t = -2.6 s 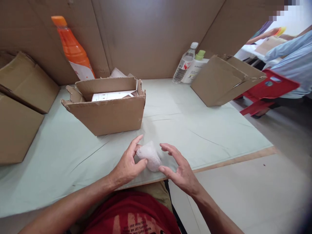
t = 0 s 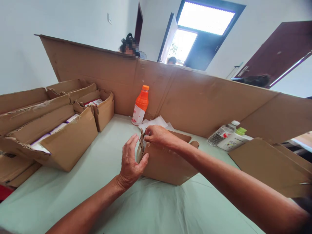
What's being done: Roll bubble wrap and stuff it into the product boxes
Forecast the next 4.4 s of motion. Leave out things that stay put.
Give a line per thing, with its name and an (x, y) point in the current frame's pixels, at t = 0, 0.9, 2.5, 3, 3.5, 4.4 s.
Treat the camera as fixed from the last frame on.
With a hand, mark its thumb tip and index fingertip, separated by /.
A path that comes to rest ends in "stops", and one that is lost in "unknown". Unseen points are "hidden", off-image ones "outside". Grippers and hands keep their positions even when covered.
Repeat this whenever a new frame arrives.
bubble wrap piece: hidden (148, 140) (254, 196) hidden hidden hidden
cardboard box with white carton: (168, 159) (172, 159) outside outside outside outside
left hand: (145, 153)/(139, 137) (143, 162)/(139, 146) (245, 224)/(247, 202) outside/(228, 232) outside unknown
right hand: (146, 138)/(145, 138) (207, 158)/(207, 151) outside outside outside (158, 231)/(150, 213)

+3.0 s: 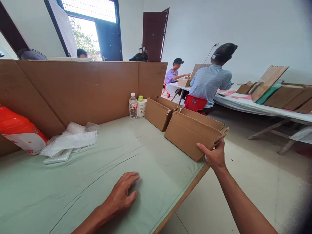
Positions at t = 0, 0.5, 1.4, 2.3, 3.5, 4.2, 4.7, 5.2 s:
cardboard box with white carton: (194, 133) (141, 138) stops
cardboard box with purple tissue packs: hidden hidden hidden (18, 217) (33, 182) (27, 183) (31, 181) (49, 163)
long bubble wrap sheet: hidden hidden hidden hidden (77, 134) (120, 150) (128, 152) (128, 152)
left hand: (133, 193)/(141, 178) outside/(126, 210) unknown
right hand: (196, 142)/(212, 134) (182, 162)/(186, 154) outside (93, 211)/(93, 188) (95, 135)/(96, 131) (128, 143)/(132, 141) (95, 185)/(94, 170) (86, 176)/(92, 158)

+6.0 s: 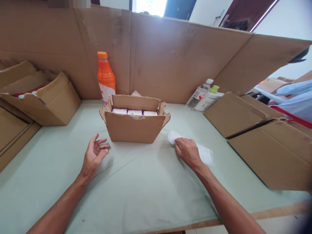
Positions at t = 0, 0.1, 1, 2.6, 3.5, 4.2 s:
cardboard box with purple tissue packs: (135, 120) (135, 120) (135, 120) (135, 120) (135, 120) (161, 127)
long bubble wrap sheet: (191, 147) (188, 157) (150, 183) (138, 113) (136, 111) (160, 120)
left hand: (108, 148)/(98, 134) (105, 147)/(95, 134) (125, 181)/(132, 177) (129, 112)/(107, 120) (102, 99)/(108, 100) (137, 144)/(134, 127)
right hand: (177, 145)/(174, 146) (175, 155)/(171, 155) (176, 184)/(171, 179) (147, 107)/(152, 118) (172, 107)/(168, 111) (176, 145)/(178, 140)

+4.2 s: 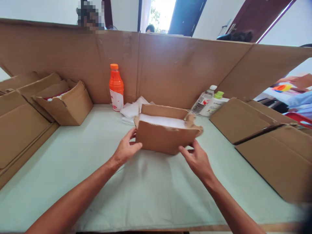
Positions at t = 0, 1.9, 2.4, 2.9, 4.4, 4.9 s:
cardboard box with purple tissue packs: (165, 130) (223, 120) stops
long bubble wrap sheet: (163, 122) (243, 127) hidden hidden hidden hidden
bubble wrap piece: hidden hidden hidden hidden (142, 110) (149, 116)
left hand: (142, 142)/(139, 127) (212, 144)/(210, 136) (191, 186)/(192, 176) (76, 102)/(70, 86) unknown
right hand: (178, 145)/(181, 141) (226, 154)/(222, 149) unknown

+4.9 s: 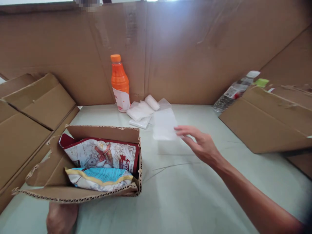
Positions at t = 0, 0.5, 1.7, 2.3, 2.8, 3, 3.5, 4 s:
cardboard box with maroon and blue snack bags: hidden (94, 162) (149, 133) (150, 136) stops
bubble wrap piece: (164, 124) (196, 158) (196, 158) (191, 176) (183, 219) (184, 216) outside outside
right hand: (181, 134)/(176, 136) (166, 199)/(157, 168) (177, 157)/(174, 139) (198, 198)/(188, 195) outside outside outside outside/(175, 228)

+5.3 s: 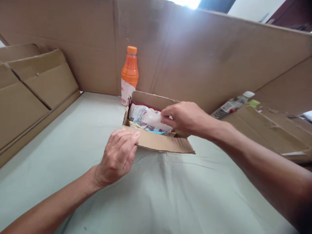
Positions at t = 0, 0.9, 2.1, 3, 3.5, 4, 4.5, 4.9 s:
cardboard box with maroon and blue snack bags: (154, 125) (153, 127) outside outside stops
cardboard box with red snack packets: (17, 107) (17, 107) (17, 107) (17, 107) (17, 107) outside (197, 211) (170, 180)
left hand: (134, 147)/(144, 133) (134, 139)/(129, 127) outside/(274, 209) outside (67, 146)/(73, 126) outside unknown

